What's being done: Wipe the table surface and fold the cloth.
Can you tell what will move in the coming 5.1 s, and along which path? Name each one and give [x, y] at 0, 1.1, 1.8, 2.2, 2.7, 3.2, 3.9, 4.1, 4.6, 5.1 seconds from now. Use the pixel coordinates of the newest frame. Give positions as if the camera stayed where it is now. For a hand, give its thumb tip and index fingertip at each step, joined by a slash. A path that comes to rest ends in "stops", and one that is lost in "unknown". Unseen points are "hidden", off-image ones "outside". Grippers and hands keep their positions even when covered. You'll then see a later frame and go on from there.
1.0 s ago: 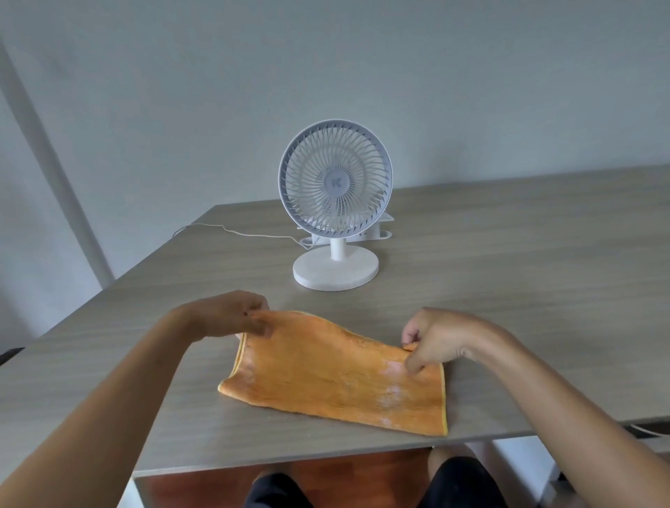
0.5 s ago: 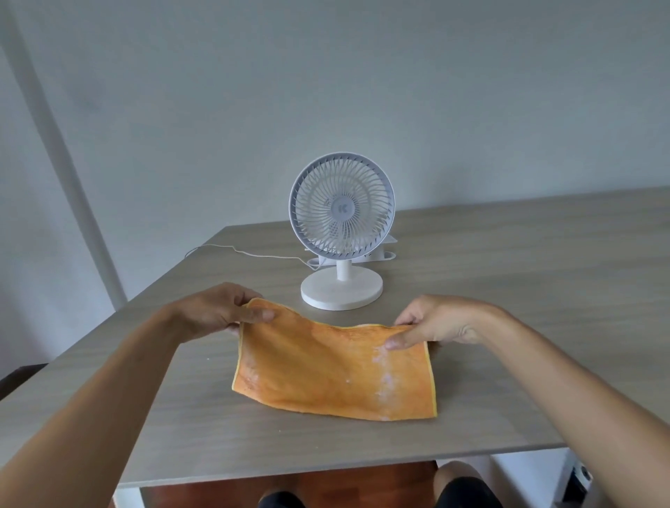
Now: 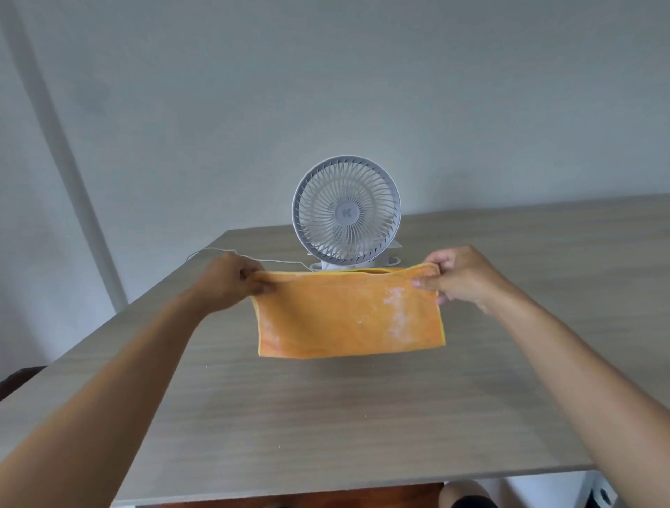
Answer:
orange cloth: [350, 312] [268, 402] [315, 369] [306, 365] [291, 359] [270, 368] [284, 387] [254, 411] [256, 393] [235, 384]
left hand: [267, 291]/[259, 290] [169, 408]/[164, 408] [247, 337]/[246, 328] [398, 410]/[382, 389] [260, 346]/[262, 360] [263, 339]/[243, 338] [309, 421]/[322, 372] [273, 448]/[300, 386] [316, 391]/[290, 352] [297, 376]/[274, 342]
right hand: [411, 287]/[419, 278] [357, 400]/[361, 388] [387, 351]/[391, 349] [379, 336]/[388, 344] [293, 299]/[297, 304] [300, 309]/[309, 328] [396, 356]/[401, 363] [402, 359]/[407, 366] [401, 362]/[408, 368] [407, 362]/[410, 362]

